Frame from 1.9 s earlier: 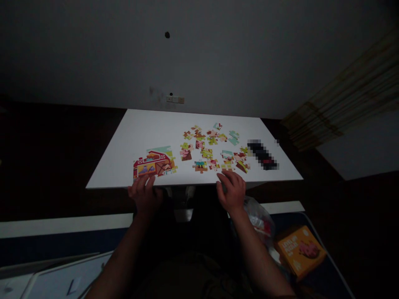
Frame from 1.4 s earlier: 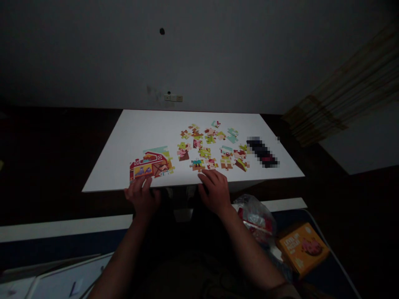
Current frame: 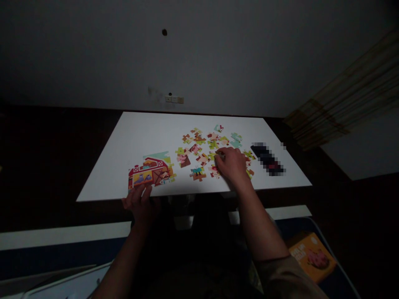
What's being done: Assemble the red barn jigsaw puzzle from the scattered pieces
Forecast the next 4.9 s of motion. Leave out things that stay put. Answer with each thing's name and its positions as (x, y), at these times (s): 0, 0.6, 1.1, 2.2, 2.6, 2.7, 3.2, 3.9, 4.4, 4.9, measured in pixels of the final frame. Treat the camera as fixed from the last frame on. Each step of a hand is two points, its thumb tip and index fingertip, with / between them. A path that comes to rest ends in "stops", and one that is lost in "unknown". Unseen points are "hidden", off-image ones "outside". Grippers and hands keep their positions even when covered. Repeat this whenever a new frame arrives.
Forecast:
pink and brown pig puzzle piece: (183, 160) (183, 160) (183, 160) (183, 160) (183, 160) (183, 160) (183, 160) (185, 163) (183, 163) (181, 169)
right hand: (219, 155)/(218, 153) (205, 176)/(201, 169) (205, 176)/(201, 171) (206, 176)/(202, 174) (205, 176)/(202, 174) (205, 176)/(202, 174) (205, 176)/(203, 174) (187, 167)/(186, 158) (182, 166)/(179, 160) (183, 181)/(177, 173)

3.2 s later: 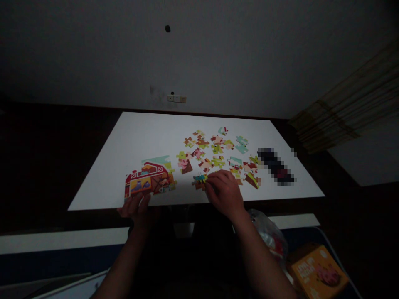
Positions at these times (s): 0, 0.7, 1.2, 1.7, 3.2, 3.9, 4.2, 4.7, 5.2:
teal overalls puzzle piece: (199, 180) (199, 180) (199, 180) (199, 180) (199, 180) (200, 180) (194, 186) (165, 191) (162, 192)
pink and brown pig puzzle piece: (185, 166) (186, 169) (184, 169) (182, 175) (186, 174) stops
pale blue puzzle piece: (236, 162) (236, 162) (236, 162) (236, 162) (235, 154) stops
left hand: (157, 197)/(148, 199) (155, 201)/(149, 199) (154, 205)/(149, 198) (156, 203)/(150, 198) (156, 200)/(148, 198) (153, 207)/(148, 197) (148, 216)/(146, 198) (146, 220)/(145, 200) (145, 218)/(146, 200)
right hand: (209, 185)/(206, 183) (189, 175)/(188, 165) (184, 173)/(180, 166) (184, 191)/(177, 182) (242, 155)/(241, 147) (204, 192)/(195, 183) (196, 198)/(188, 190) (166, 205)/(158, 200) (168, 209)/(158, 201)

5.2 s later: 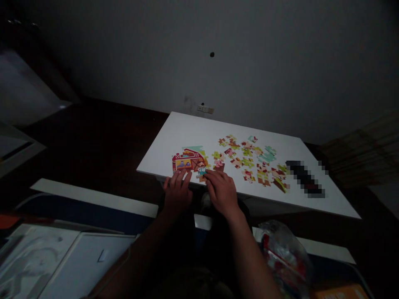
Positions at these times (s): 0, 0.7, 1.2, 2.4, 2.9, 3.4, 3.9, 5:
green and brown puzzle piece: (234, 145) (234, 145) (234, 145) (234, 145) (234, 145) (233, 147) hidden (193, 174)
left hand: (189, 188)/(192, 174) (190, 187)/(192, 173) (207, 195)/(208, 183) (202, 190)/(206, 186) (205, 191)/(207, 183) (202, 197)/(207, 183) (203, 200)/(207, 185) (194, 193)/(197, 178)
right hand: (211, 183)/(204, 175) (206, 186)/(202, 173) (208, 186)/(204, 170) (209, 185)/(206, 169) (239, 152)/(237, 147) (233, 147)/(235, 148) unknown

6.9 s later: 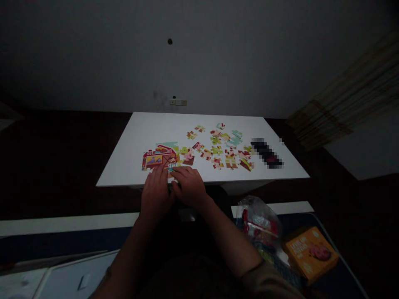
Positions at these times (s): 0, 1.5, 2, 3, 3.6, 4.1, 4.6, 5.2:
sky and red roof puzzle piece: (221, 126) (221, 126) (221, 126) (221, 126) (220, 127) (165, 134) (147, 150) (150, 147)
left hand: (173, 185)/(170, 169) (175, 168)/(177, 154) (172, 165)/(171, 152) (149, 163)/(145, 151) (145, 164)/(145, 156) (141, 166)/(143, 158) stops
right hand: (175, 183)/(170, 173) (179, 179)/(175, 174) (180, 180)/(172, 174) (205, 149)/(199, 143) (220, 129)/(218, 125) (165, 130)/(163, 125) (145, 148)/(143, 146) (168, 150)/(165, 148)

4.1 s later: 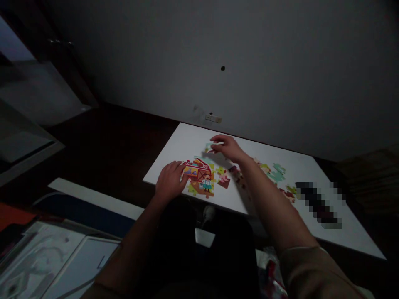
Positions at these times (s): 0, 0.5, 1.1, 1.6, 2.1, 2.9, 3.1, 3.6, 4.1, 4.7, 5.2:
sky and red roof puzzle piece: (209, 149) (187, 158) (191, 156) stops
left hand: (186, 174)/(188, 166) (184, 175)/(186, 167) (185, 175)/(186, 167) (191, 174)/(191, 163) (194, 174)/(192, 160) (192, 173)/(191, 160) (193, 173)/(191, 161) (193, 174)/(192, 160) (194, 175)/(193, 167) (197, 181)/(197, 168) (196, 180)/(195, 168)
right hand: (213, 147)/(212, 142) (190, 157)/(188, 155) (216, 167)/(211, 164) (290, 199)/(282, 193) (283, 199)/(276, 194) (282, 198)/(275, 194) (281, 198)/(275, 194) (295, 205)/(289, 201) (327, 218)/(323, 218) (303, 212)/(299, 208) (274, 202)/(281, 200)

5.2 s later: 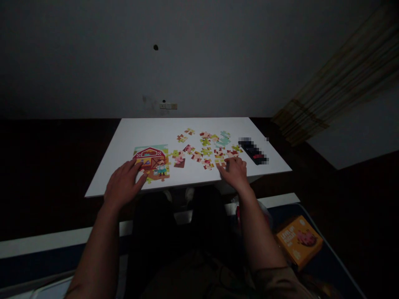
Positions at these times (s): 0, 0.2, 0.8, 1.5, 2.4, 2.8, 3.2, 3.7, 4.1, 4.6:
yellow-green and tan puzzle piece: (219, 161) (219, 161) (219, 162) (218, 162) (199, 166) (182, 173) (173, 178) (170, 173) (169, 173) (195, 170)
right hand: (220, 165)/(226, 161) (218, 165)/(220, 159) (213, 165)/(211, 159) (217, 166)/(221, 161) (204, 166)/(209, 154) (188, 173)/(185, 163) (177, 174)/(177, 165) (176, 170)/(175, 167) (176, 170)/(175, 167) (206, 169)/(203, 168)

